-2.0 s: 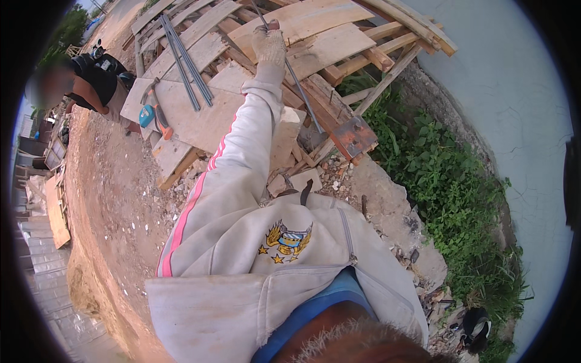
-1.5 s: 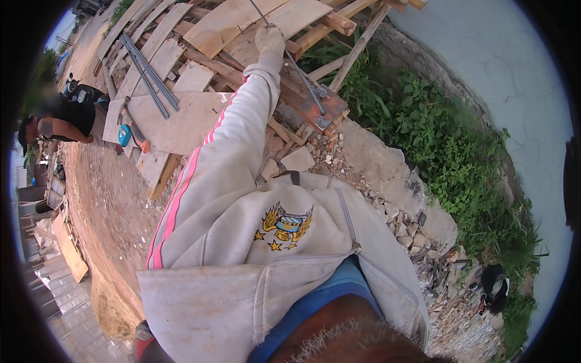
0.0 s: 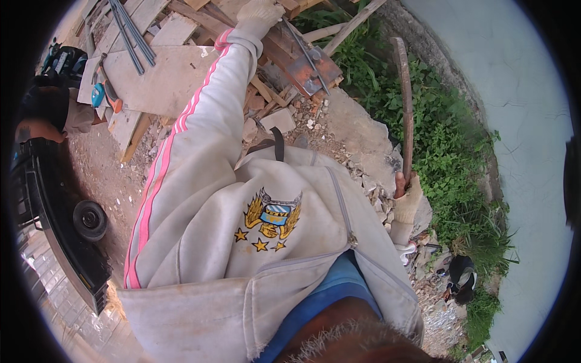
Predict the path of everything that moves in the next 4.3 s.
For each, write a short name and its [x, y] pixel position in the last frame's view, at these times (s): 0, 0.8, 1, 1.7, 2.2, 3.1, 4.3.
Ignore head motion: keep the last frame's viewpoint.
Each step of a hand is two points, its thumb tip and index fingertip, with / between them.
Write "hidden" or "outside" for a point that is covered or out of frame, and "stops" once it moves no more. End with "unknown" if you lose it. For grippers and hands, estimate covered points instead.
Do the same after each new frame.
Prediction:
thin steel rebar rod: [281, 15] [290, 22] [291, 24] [291, 23] [288, 20] [291, 14] [292, 6]
long rusty rebar bending bar: [408, 136] [412, 114] [415, 110] [405, 118] [398, 117] [373, 178] [359, 189]
left hand: [279, 10]/[275, 11] [283, 9]/[279, 13] [282, 10]/[279, 12] [284, 10]/[281, 10] [284, 12]/[284, 3] [308, 13]/[305, 5] [311, 12]/[308, 2]
right hand: [399, 173]/[402, 182] [446, 136]/[444, 131] [442, 126]/[445, 122] [437, 136]/[435, 130] [453, 154]/[454, 145] [362, 254]/[367, 252] [333, 290]/[336, 288]

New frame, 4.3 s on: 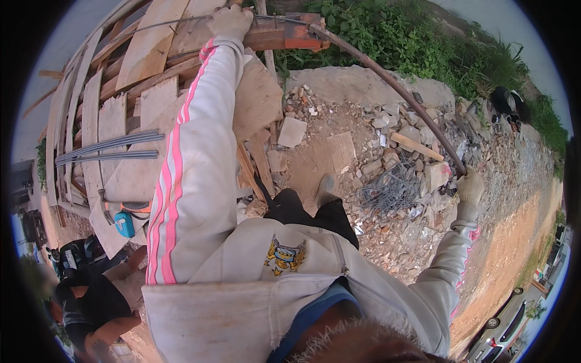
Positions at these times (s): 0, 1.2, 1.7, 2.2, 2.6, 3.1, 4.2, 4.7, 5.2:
thin steel rebar rod: [232, 15] [205, 19] [205, 19] [205, 19] [205, 19] [223, 15] hidden [297, 24] [300, 6]
long rusty rebar bending bar: [401, 91] [375, 131] [300, 158] [309, 157] [439, 148] [397, 150] [442, 35] [381, 34] [388, 27]
left hand: [248, 8]/[237, 8] [393, 157]/[396, 155] [306, 178]/[310, 179] [319, 171]/[319, 175] [405, 180]/[403, 172] [242, 24]/[239, 14] unknown
right hand: [466, 173]/[466, 171] [386, 229]/[395, 232] [271, 242]/[277, 250] [287, 245]/[293, 249] [400, 236]/[403, 237] [396, 189]/[399, 194] [419, 52]/[419, 58] [403, 57]/[398, 53] [410, 61]/[414, 64]

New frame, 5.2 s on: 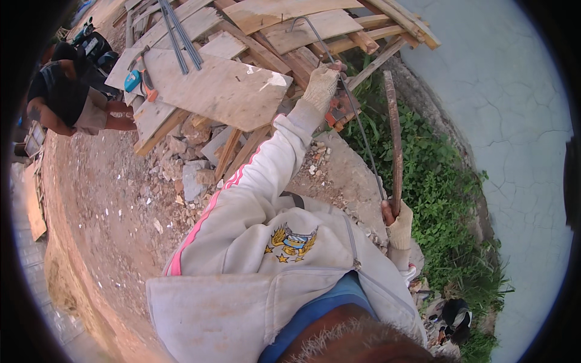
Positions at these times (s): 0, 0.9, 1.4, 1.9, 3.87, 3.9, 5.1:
thin steel rebar rod: [345, 86] [337, 97] [334, 91] [326, 77] [350, 126] [351, 129] [351, 135]
long rusty rebar bending bar: [397, 163] [390, 151] [391, 154] [392, 162] [401, 160] [402, 162] [417, 146]
left hand: [334, 61]/[338, 68] [290, 55]/[285, 50] [316, 55]/[299, 39] [317, 59]/[300, 40] [320, 58]/[297, 33] stops
right hand: [382, 201]/[386, 207] [376, 177]/[381, 187] [375, 181]/[379, 190] [375, 186]/[378, 197] [395, 190]/[403, 197] [396, 192]/[404, 200] [441, 158]/[439, 154]

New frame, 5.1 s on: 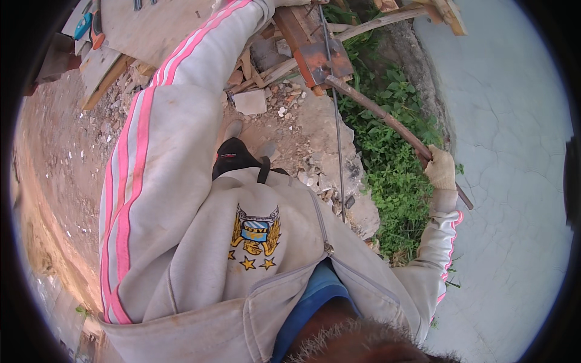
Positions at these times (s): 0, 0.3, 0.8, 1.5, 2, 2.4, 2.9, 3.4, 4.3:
thin steel rebar rod: [334, 98] [333, 101] [327, 97] [321, 101] [318, 111] [314, 106] [298, 108] [291, 110] [277, 95]
long rusty rebar bending bar: [406, 133] [400, 136] [396, 139] [372, 158] [357, 185] [336, 190] [316, 193] [315, 206] [282, 197]
left hand: [323, 3]/outside [326, 2]/outside outside outside [316, 1]/outside [320, 9]/outside [324, 10]/outside [315, 9]/outside [305, 5]/outside
right hand: [427, 158]/[427, 152] [421, 161]/[420, 155] [413, 161]/[415, 156] [399, 234]/[405, 228] [328, 267]/[334, 267] [298, 266]/[303, 268] [257, 260]/[264, 262] [252, 280]/[260, 282] [215, 255]/[222, 257]

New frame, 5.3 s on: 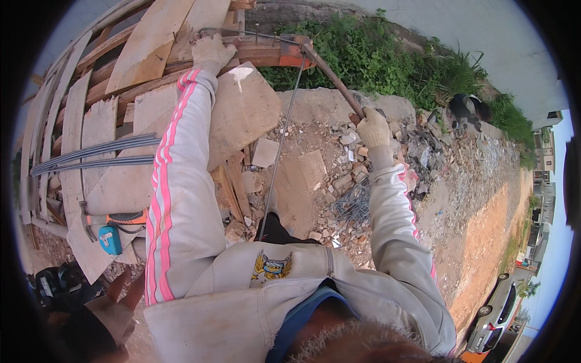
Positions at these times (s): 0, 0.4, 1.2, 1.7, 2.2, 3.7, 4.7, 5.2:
thin steel rebar rod: [299, 77] [294, 89] [292, 74] [311, 4] [327, 30] [296, 54] [299, 55] [293, 53]
long rusty rebar bending bar: [354, 105] [307, 100] [304, 98] [343, 66] [376, 69] [353, 61] [358, 46] [346, 35]
left hand: [239, 40]/[218, 28] [237, 39]/[223, 27] [227, 32]/[228, 26] outside [199, 63]/[194, 57] [247, 68]/[241, 63] [249, 58]/[246, 58] [247, 58]/[245, 57]
right hand: [354, 118]/[365, 118] [298, 112]/[299, 116] [294, 92]/[288, 100] [315, 74]/[291, 77] [364, 73]/[359, 79] [353, 70]/[357, 75] [366, 48]/[366, 43] [356, 34]/[351, 31]

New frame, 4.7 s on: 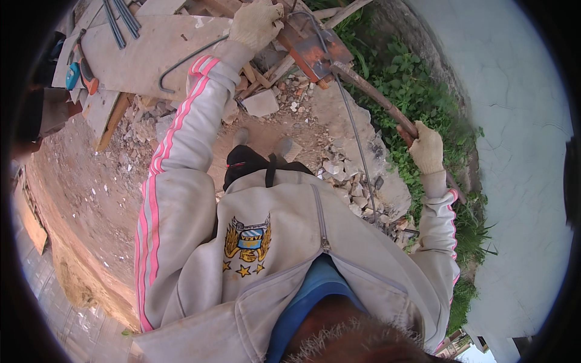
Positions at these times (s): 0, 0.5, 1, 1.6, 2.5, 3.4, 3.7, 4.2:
thin steel rebar rod: [330, 64] [329, 56] [328, 57] [332, 57] [313, 87] [312, 80] stops
long rusty rebar bending bar: [404, 123] [412, 101] [407, 107] [403, 114] [383, 177] [355, 186] [360, 186] [369, 189]
left hand: [277, 20]/[275, 17] [278, 19]/[277, 16] [273, 18]/[273, 15] [277, 14]/[276, 12] [226, 76]/[228, 42] [223, 98]/[231, 50] stops
right hand: [408, 133]/[414, 130] [421, 112]/[420, 104] [419, 120]/[417, 109] [435, 162]/[439, 154] [377, 219]/[385, 216] [348, 213]/[355, 224] [356, 223]/[361, 223] [366, 231]/[370, 231]

